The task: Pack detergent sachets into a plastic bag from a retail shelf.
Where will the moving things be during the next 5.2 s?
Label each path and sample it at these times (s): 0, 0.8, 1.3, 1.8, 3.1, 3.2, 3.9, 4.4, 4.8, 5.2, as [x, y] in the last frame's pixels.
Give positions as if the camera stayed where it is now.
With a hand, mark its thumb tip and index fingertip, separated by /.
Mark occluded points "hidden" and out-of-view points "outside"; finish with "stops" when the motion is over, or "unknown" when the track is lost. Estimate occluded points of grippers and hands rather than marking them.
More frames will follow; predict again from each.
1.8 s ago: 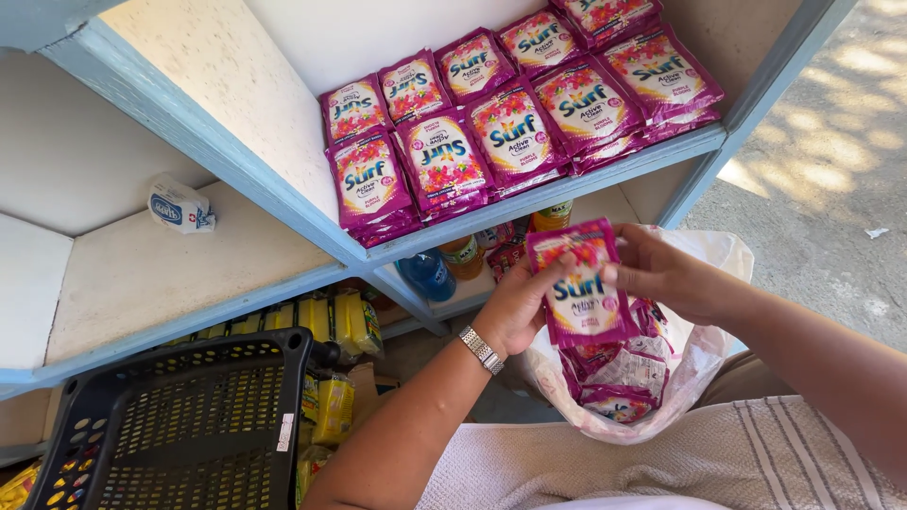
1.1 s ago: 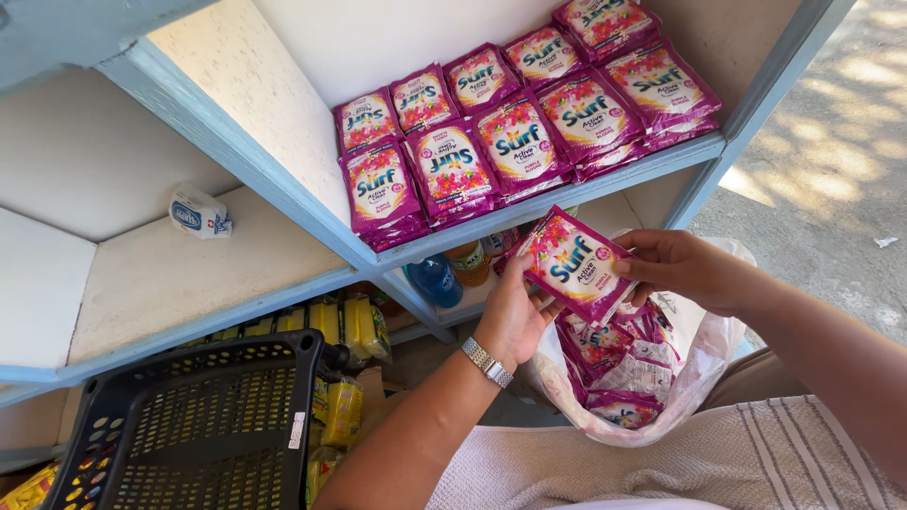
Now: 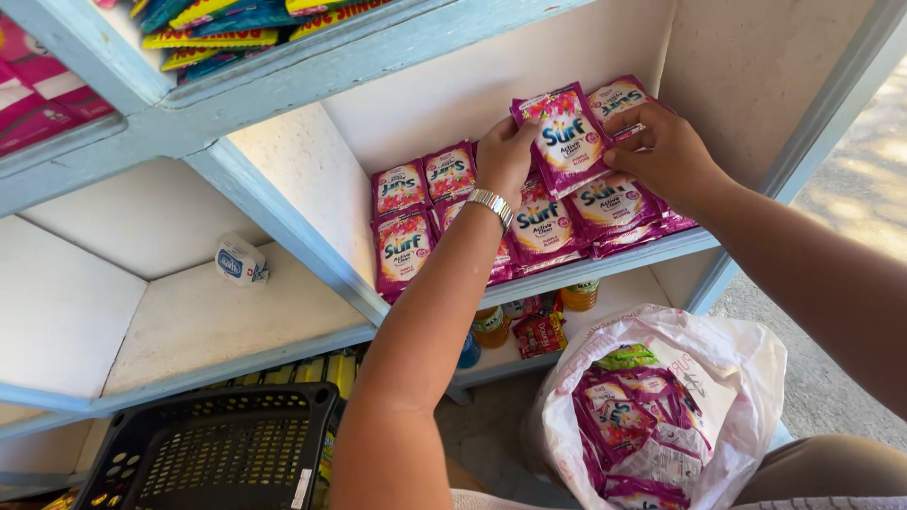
folded strip of purple Surf sachets: hidden hidden hidden hidden [581, 399] [581, 399] [581, 399] [604, 411] [599, 412] [597, 409]
left hand: [536, 121]/[540, 122] [545, 117]/[529, 76] [581, 122]/[569, 98] [595, 188]/[585, 194] [547, 404]/[571, 378] [549, 407]/[570, 380] [543, 405]/[573, 386] stops
right hand: [607, 157]/[607, 133] [609, 143]/[598, 139] [602, 142]/[594, 135] [631, 235]/[618, 226] [606, 434]/[584, 419] [610, 438]/[584, 423] [611, 469]/[592, 466] [622, 423]/[612, 389] [606, 427]/[616, 404] [598, 426]/[593, 390]

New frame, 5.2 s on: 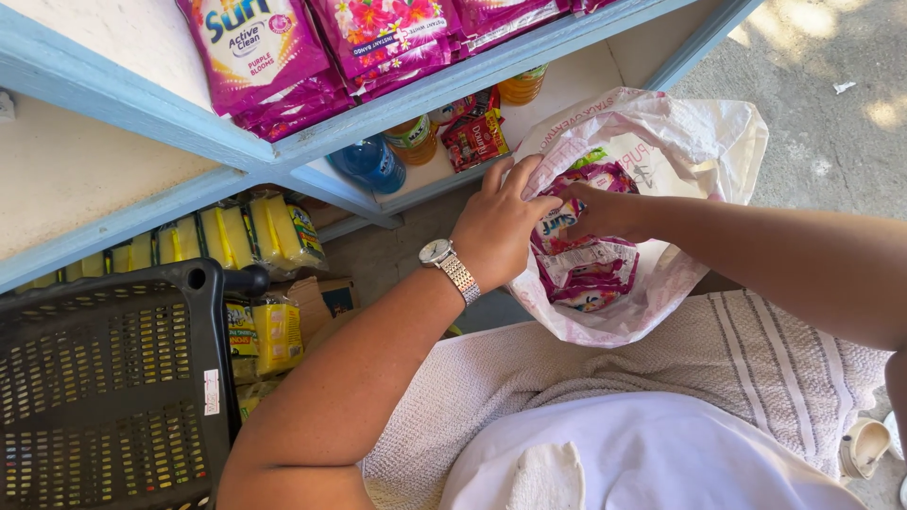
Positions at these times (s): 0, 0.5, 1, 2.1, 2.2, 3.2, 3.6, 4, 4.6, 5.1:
folded strip of purple Surf sachets: [561, 222] [575, 228] [603, 188] [556, 166] [551, 164] [616, 168] [607, 177] [616, 174] [616, 181] [614, 168]
left hand: [523, 229]/[557, 207] [522, 234]/[558, 197] [586, 203]/[584, 196] [539, 142]/[539, 114] [524, 131]/[524, 105] [572, 182]/[577, 154] [569, 182]/[582, 148] [582, 175]/[578, 162] [603, 220]/[594, 170] [596, 202]/[565, 154]
right hand: [565, 241]/[556, 203] [584, 236]/[555, 209] [634, 194]/[592, 109] [605, 199]/[590, 182] [609, 204]/[589, 190] [660, 148]/[640, 103] [649, 159]/[639, 130] [620, 208]/[606, 139] [645, 166]/[633, 157] [631, 166]/[612, 158]

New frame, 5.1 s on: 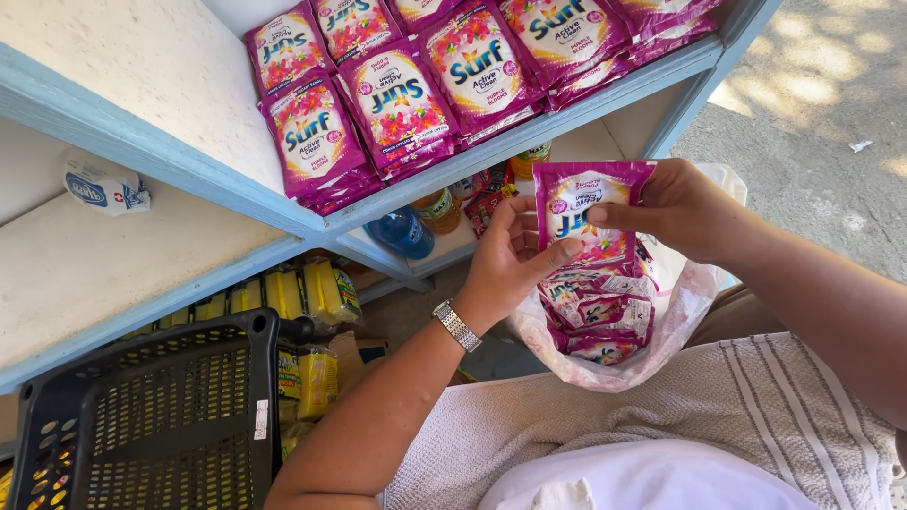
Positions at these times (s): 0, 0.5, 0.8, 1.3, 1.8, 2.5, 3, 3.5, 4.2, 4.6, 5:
folded strip of purple Surf sachets: [590, 220] [608, 204] [602, 216] [584, 241] [564, 231] [558, 226] [575, 225] [589, 237] [581, 249] [552, 222] [536, 208]
left hand: [572, 249]/[546, 210] [578, 256]/[584, 276] [571, 247]/[592, 264] [532, 213]/[582, 231] [511, 195]/[569, 209] [549, 231]/[547, 208] [564, 240]/[559, 218] [591, 277]/[583, 228] [569, 243]/[588, 255] [567, 238]/[559, 214] [536, 212]/[526, 195]
right hand: [599, 217]/[585, 212] [629, 171]/[620, 151] [624, 169]/[614, 149] [596, 225]/[578, 204] [608, 264]/[563, 250] [587, 240]/[585, 154] [584, 239]/[573, 201] [597, 191]/[597, 190] [589, 213]/[573, 207] [586, 190]/[566, 198] [574, 225]/[556, 226]

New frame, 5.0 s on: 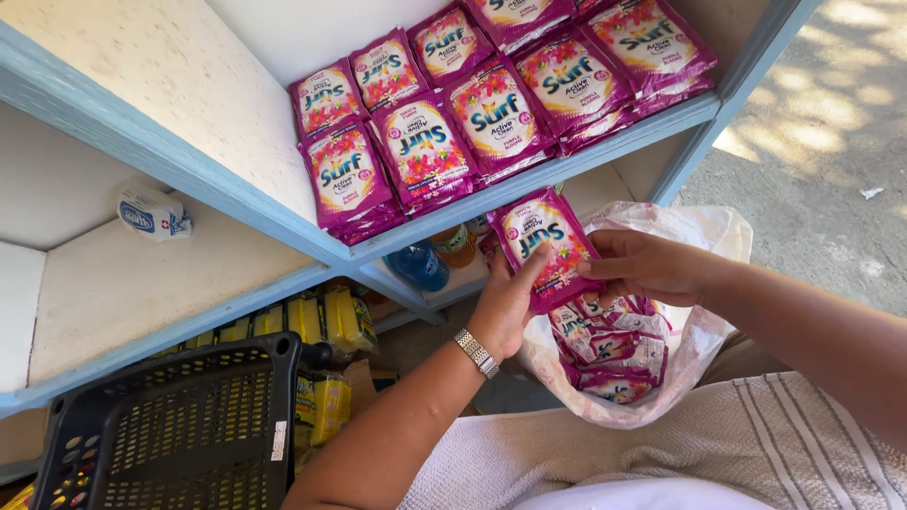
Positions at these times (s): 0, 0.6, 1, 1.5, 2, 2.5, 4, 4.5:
folded strip of purple Surf sachets: [546, 248] [548, 253] [558, 246] [586, 248] [596, 300] [550, 264] [483, 101] [429, 8]
left hand: [546, 252]/[537, 236] [505, 230]/[524, 227] [512, 236]/[515, 226] [552, 264]/[555, 249] [598, 306]/[590, 283] [529, 242]/[544, 239] [443, 60]/[474, 71] outside
right hand: [582, 265]/[565, 265] [591, 243]/[573, 249] [597, 239]/[589, 217] [613, 227]/[601, 190] [595, 290]/[576, 251] [589, 260]/[568, 248] [545, 107]/[534, 104] [482, 23]/[477, 24]

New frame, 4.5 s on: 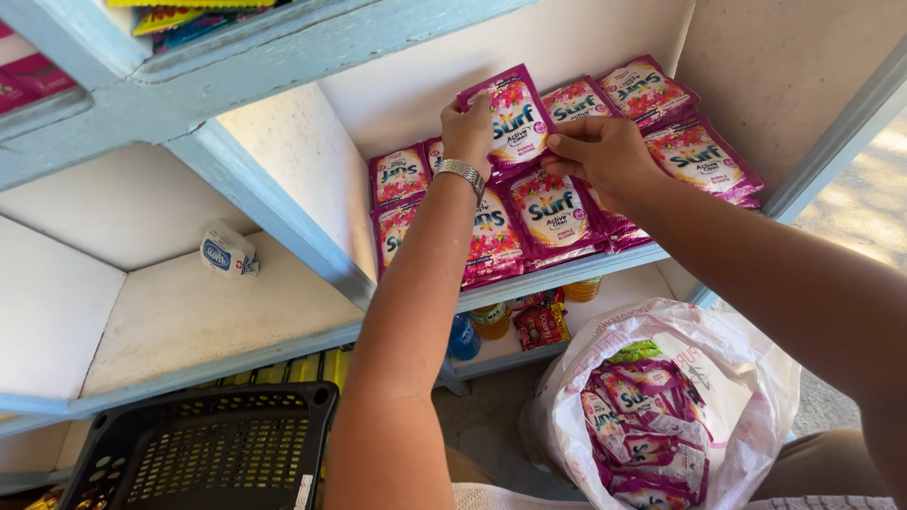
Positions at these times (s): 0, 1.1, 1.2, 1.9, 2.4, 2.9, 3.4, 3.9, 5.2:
folded strip of purple Surf sachets: [510, 120] [527, 142] [525, 151] stops
folded strip of purple Surf sachets: hidden hidden hidden hidden hidden hidden hidden [643, 363] [612, 333]
left hand: [486, 88]/[481, 97] [555, 140]/[543, 106] [577, 140]/[549, 98] [587, 351]/[607, 338] [586, 372]/[602, 350] [585, 371]/[601, 344] [585, 376]/[601, 349] [586, 380]/[605, 353] [600, 363]/[603, 352]
right hand: [554, 137]/[549, 136] [657, 267]/[651, 255] [675, 290]/[665, 276] [670, 405]/[672, 381] [654, 395]/[634, 385] [654, 391]/[644, 375] [651, 376]/[633, 370] [670, 380]/[654, 376] [655, 340]/[651, 312]

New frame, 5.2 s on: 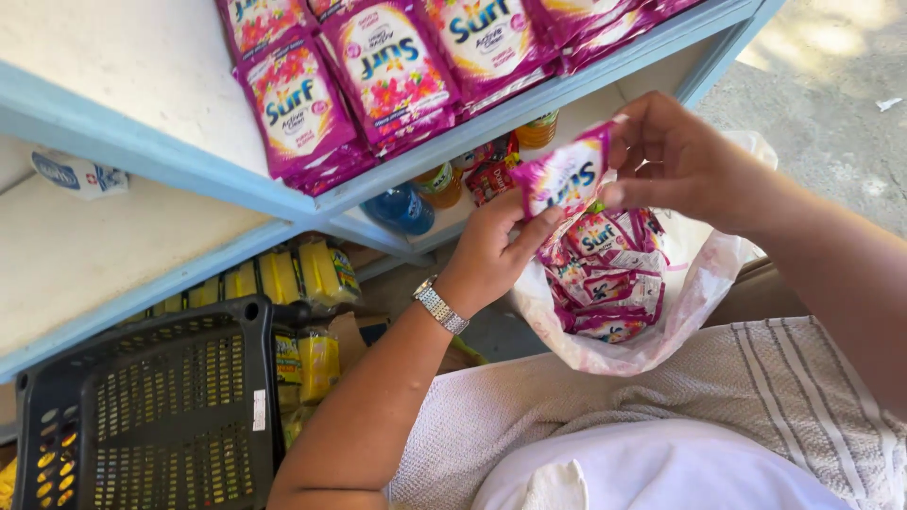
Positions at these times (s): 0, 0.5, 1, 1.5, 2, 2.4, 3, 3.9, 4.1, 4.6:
folded strip of purple Surf sachets: [570, 178] [586, 184] [571, 184] [578, 198] [575, 199] [573, 201] [584, 208] [601, 187] [597, 175] [621, 170]
left hand: [559, 216]/[561, 202] [573, 248]/[571, 216] [546, 213]/[554, 185] [545, 210]/[526, 178] [554, 217]/[552, 173] [550, 212]/[550, 177] [556, 208]/[557, 194] [582, 234]/[567, 188] [581, 231]/[553, 168] [595, 270]/[602, 253]
right hand: [620, 177]/[615, 142] [617, 188]/[613, 180] [610, 199]/[594, 147] [612, 190]/[597, 176] [619, 186]/[600, 159] [613, 193]/[595, 161] [613, 199]/[609, 174] [605, 235]/[582, 200] [600, 222]/[581, 194] [635, 157]/[621, 125]

